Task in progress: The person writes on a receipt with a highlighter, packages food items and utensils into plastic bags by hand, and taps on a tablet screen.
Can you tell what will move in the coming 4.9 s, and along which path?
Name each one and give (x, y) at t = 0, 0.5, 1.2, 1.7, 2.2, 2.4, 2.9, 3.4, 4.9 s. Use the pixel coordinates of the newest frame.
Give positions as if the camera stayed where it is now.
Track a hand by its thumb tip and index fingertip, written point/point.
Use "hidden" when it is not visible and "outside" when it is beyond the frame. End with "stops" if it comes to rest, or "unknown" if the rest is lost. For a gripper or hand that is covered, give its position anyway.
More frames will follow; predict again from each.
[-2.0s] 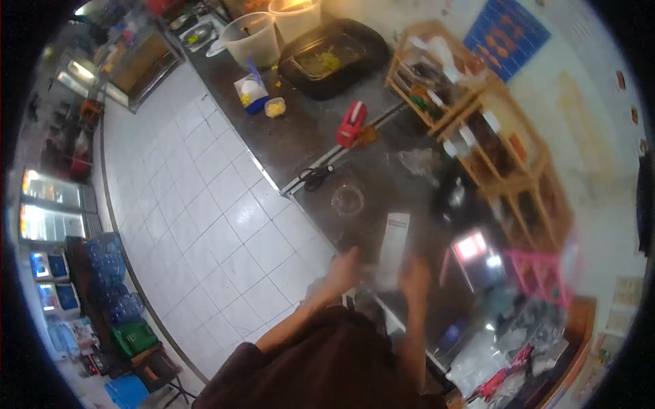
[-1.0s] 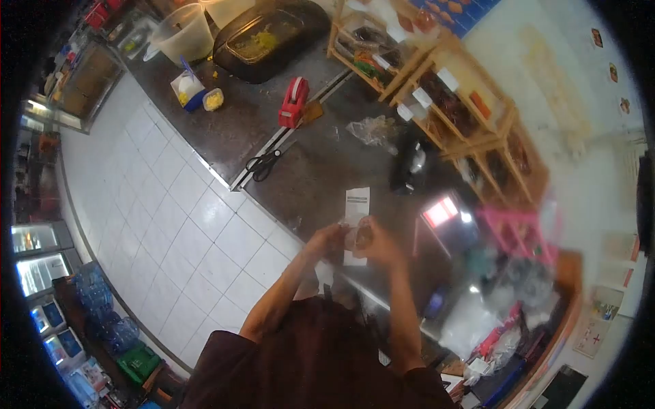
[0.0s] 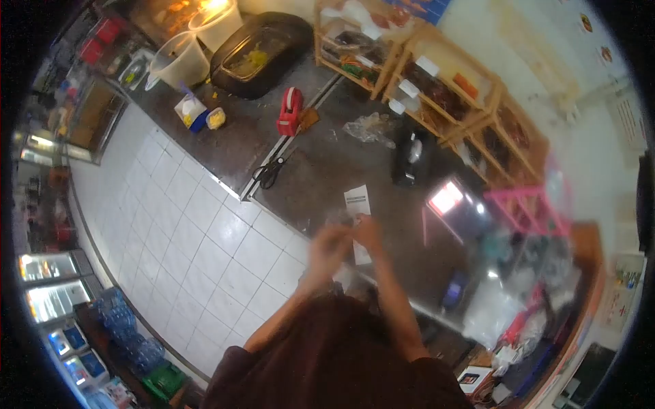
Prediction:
blue printed food box: (191, 110) (191, 110) (191, 110) (191, 110) (191, 109) (182, 125) (231, 159) (227, 139) (225, 157)
clear plastic cup in wrapping: (341, 225) (347, 221) (365, 141) (372, 179) stops
left hand: (347, 242)/(346, 232) (335, 226)/(338, 215) (285, 236)/(282, 222) (175, 154)/(178, 151) (174, 105)/(175, 104) (169, 127)/(167, 129) (204, 152)/(204, 151) (215, 128)/(207, 117) (204, 160)/(206, 150)
right hand: (345, 228)/(351, 218) (360, 234)/(360, 221) (356, 178)/(356, 159) (321, 122)/(336, 106) (184, 116)/(192, 117) (182, 127)/(188, 128) (240, 172)/(249, 171) (241, 139)/(255, 127) (233, 162)/(244, 152)

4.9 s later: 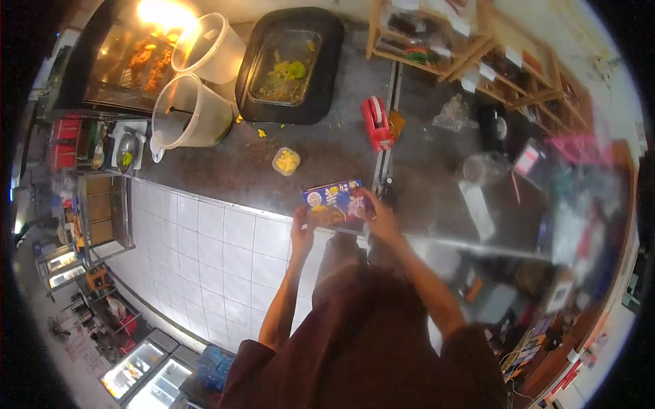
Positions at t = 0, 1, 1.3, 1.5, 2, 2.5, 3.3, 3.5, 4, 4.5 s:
blue printed food box: (335, 204) (346, 194) (386, 196) (420, 202) (439, 206) (437, 207) (440, 204) stops
left hand: (312, 219)/(306, 207) (325, 206)/(330, 197) (375, 189)/(378, 178) (411, 191)/(416, 183) (420, 231)/(420, 223) (429, 224)/(427, 223) (429, 223)/(425, 222) (431, 222)/(425, 219) (429, 219)/(422, 215) (430, 217)/(422, 213)
right hand: (361, 211)/(365, 194) (378, 198)/(387, 171) (411, 226)/(412, 171) (425, 229)/(440, 188) (436, 219)/(454, 197) (437, 219)/(446, 196) (439, 219)/(450, 198) (431, 219)/(450, 197) stops

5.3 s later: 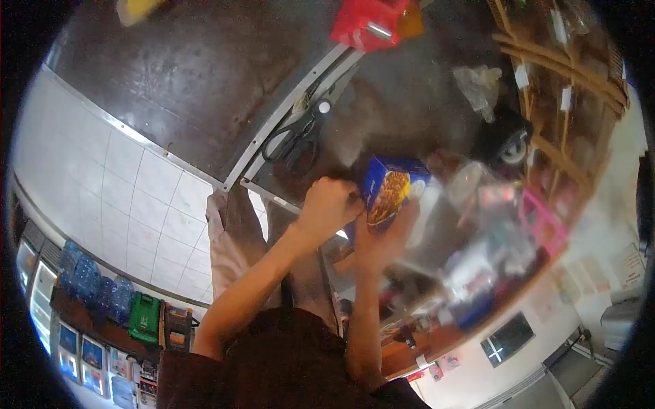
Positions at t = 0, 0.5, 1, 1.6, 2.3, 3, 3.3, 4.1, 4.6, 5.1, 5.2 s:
small clear tub of yellow food: (138, 8) (138, 8) (138, 8) (138, 8) (138, 8) (419, 226) (387, 198) (378, 186) stops
strip of clear tape: hidden hidden hidden hidden hidden hidden hidden hidden (388, 125) (388, 161) (407, 206)
left hand: (358, 203)/(352, 197) (354, 202)/(351, 198) (353, 200)/(350, 195) (326, 226)/(326, 219) (135, 220)/(141, 197) (211, 167)/(222, 148) (382, 205)/(397, 164) (349, 136)/(336, 107) (399, 29)/(398, 37) (376, 76)/(375, 73) (375, 124)/(370, 117)
right hand: (365, 212)/(413, 201) (365, 209)/(413, 203) (357, 216)/(404, 203) (346, 206)/(404, 194) (291, 186)/(355, 106) (405, 232)/(444, 221) (399, 236)/(420, 229) (475, 84)/(472, 80) (373, 214)/(363, 195) (398, 260)/(391, 246) (429, 263)/(418, 254)

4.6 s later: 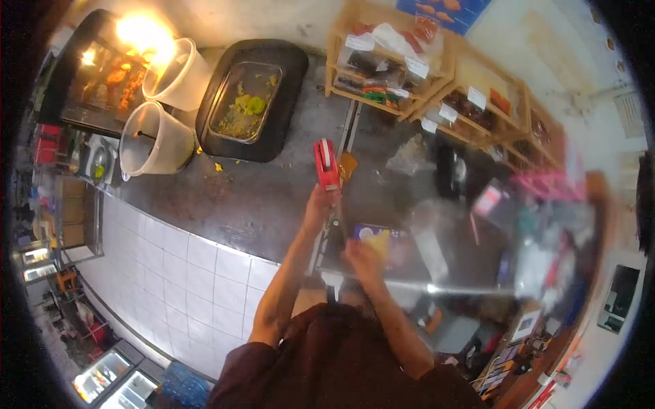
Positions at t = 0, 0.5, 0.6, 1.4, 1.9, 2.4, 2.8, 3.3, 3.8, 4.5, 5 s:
strip of clear tape: (341, 220) (349, 230) (365, 242) (379, 246) (374, 246) hidden hidden hidden hidden hidden hidden
clear plastic carrier bag: hidden hidden hidden hidden hidden hidden (544, 278) (548, 275) (554, 273) (513, 295) (459, 326)
left hand: (327, 189)/(334, 186) (334, 205)/(335, 203) (335, 222)/(337, 220) (348, 241)/(349, 240) (347, 243)/(344, 236) (370, 268)/(368, 261) (388, 264)/(382, 252) (503, 284)/(502, 279) (544, 276)/(540, 275) (475, 300)/(469, 292) (450, 340)/(448, 338)
right hand: (346, 248)/(346, 245) (367, 262)/(370, 261) (392, 261)/(393, 262) (404, 251)/(407, 253) (403, 250)/(407, 245) (443, 281)/(455, 273) (507, 302)/(508, 303) (545, 280)/(544, 280) (547, 304)/(548, 301) (534, 293)/(534, 287) (458, 339)/(457, 327)

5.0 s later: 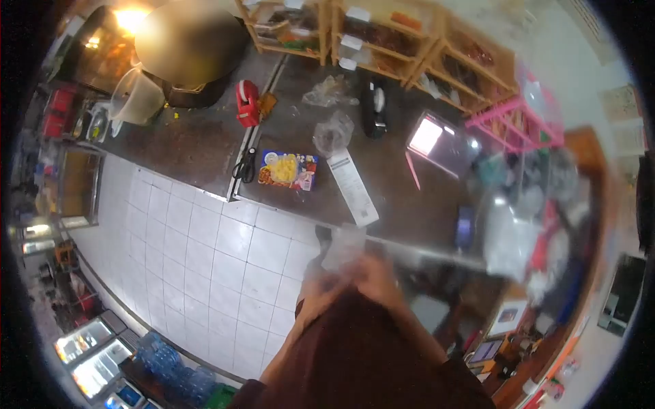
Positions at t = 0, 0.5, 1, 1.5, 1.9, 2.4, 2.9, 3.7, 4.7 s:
blue printed food box: (288, 171) (288, 171) (288, 171) (288, 171) (288, 171) (288, 171) (288, 171) (276, 170) (354, 222)
small clear tub of yellow food: (283, 169) (283, 169) (283, 169) (283, 169) (283, 169) (283, 169) (283, 169) (279, 172) (362, 227)
clear plastic carrier bag: (345, 253) (384, 249) (399, 256) (408, 251) (412, 252) (443, 232) (392, 262) (238, 297) (333, 234)
left hand: (344, 280)/(344, 278) (356, 258)/(362, 257) (364, 248)/(364, 244) (367, 251)/(364, 245) (377, 249)/(378, 245) (363, 233)/(365, 226) (342, 253)/(349, 246) (244, 305)/(233, 301) (344, 217)/(343, 209)
right hand: (348, 276)/(350, 260) (426, 261)/(432, 248) (433, 263)/(438, 250) (448, 248)/(462, 231) (441, 257)/(457, 237) (488, 243)/(492, 231) (454, 268)/(447, 257) (285, 192)/(274, 147) (366, 227)/(382, 193)

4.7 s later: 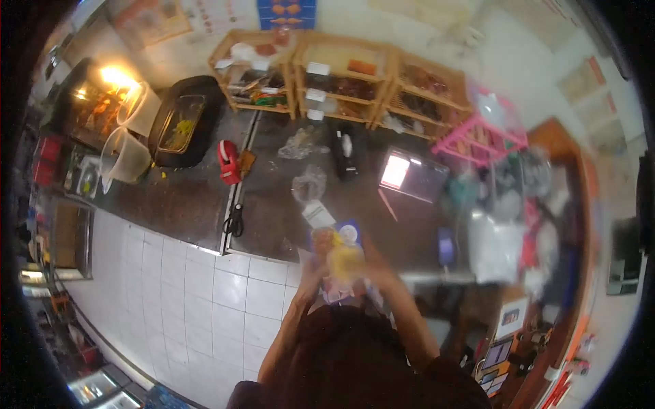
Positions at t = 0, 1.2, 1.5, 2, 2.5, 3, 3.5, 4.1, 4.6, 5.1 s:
blue printed food box: (338, 261) (394, 237) (389, 214) (390, 235) (398, 247) stops
small clear tub of yellow food: (345, 264) (401, 242) (406, 215) (405, 240) (406, 250) (398, 244) (409, 241) (422, 237) stops
clear plastic carrier bag: (319, 274) (408, 225) (396, 219) (392, 240) (396, 262) (399, 250) (419, 233) (443, 233) stops
left hand: (326, 258)/(326, 251) (397, 267)/(397, 263) (357, 278)/(358, 277) (355, 245)/(358, 240) (385, 312)/(388, 311) (378, 273)/(378, 270) (404, 243)/(403, 239) (413, 239)/(410, 235) (425, 233)/(416, 229) (430, 228)/(422, 226)
right hand: (346, 263)/(357, 232) (410, 246)/(424, 211) (395, 230)/(414, 202) (386, 262)/(401, 241) (383, 259)/(398, 247) (397, 261)/(404, 250) (387, 258)/(386, 236) (500, 227)/(495, 217) (517, 212)/(517, 215) (510, 187)/(513, 189)

